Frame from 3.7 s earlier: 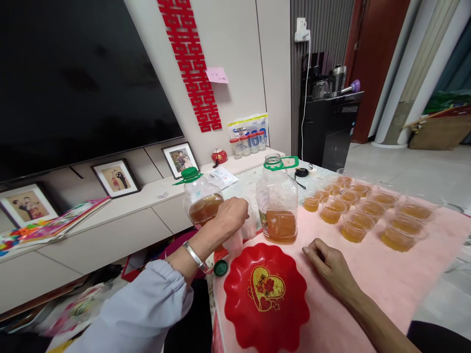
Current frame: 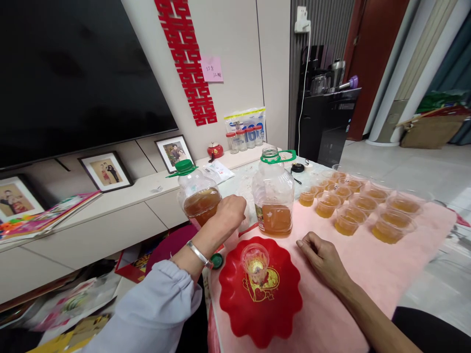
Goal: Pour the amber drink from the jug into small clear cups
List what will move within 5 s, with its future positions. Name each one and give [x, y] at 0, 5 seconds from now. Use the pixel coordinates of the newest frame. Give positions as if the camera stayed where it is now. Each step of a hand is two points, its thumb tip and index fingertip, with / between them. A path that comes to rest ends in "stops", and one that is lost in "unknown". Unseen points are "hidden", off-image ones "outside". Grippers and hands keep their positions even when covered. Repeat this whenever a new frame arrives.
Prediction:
open clear jug with green handle: [273, 195] [333, 278]
left hand: [248, 214]/[244, 207] outside/[381, 309]
right hand: [297, 241]/[302, 249] [390, 315]/[346, 239]

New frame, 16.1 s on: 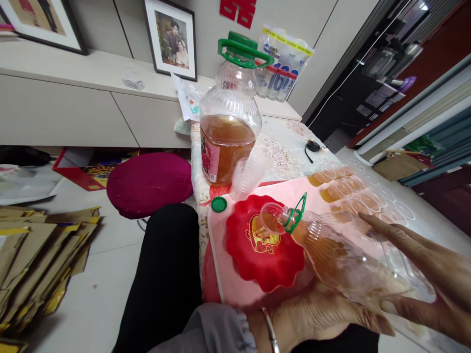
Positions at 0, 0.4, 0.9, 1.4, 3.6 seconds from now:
open clear jug with green handle: [353, 257] [353, 254] [352, 250] [380, 248] [310, 170]
left hand: [412, 352]/[413, 290] [417, 348]/[427, 300] [412, 335]/[392, 267] [450, 352]/[391, 248] outside/[354, 336]
right hand: [381, 288]/[367, 223] [377, 286]/[365, 224] [377, 280]/[364, 218] [398, 274]/[391, 208] [330, 206]/[323, 203]

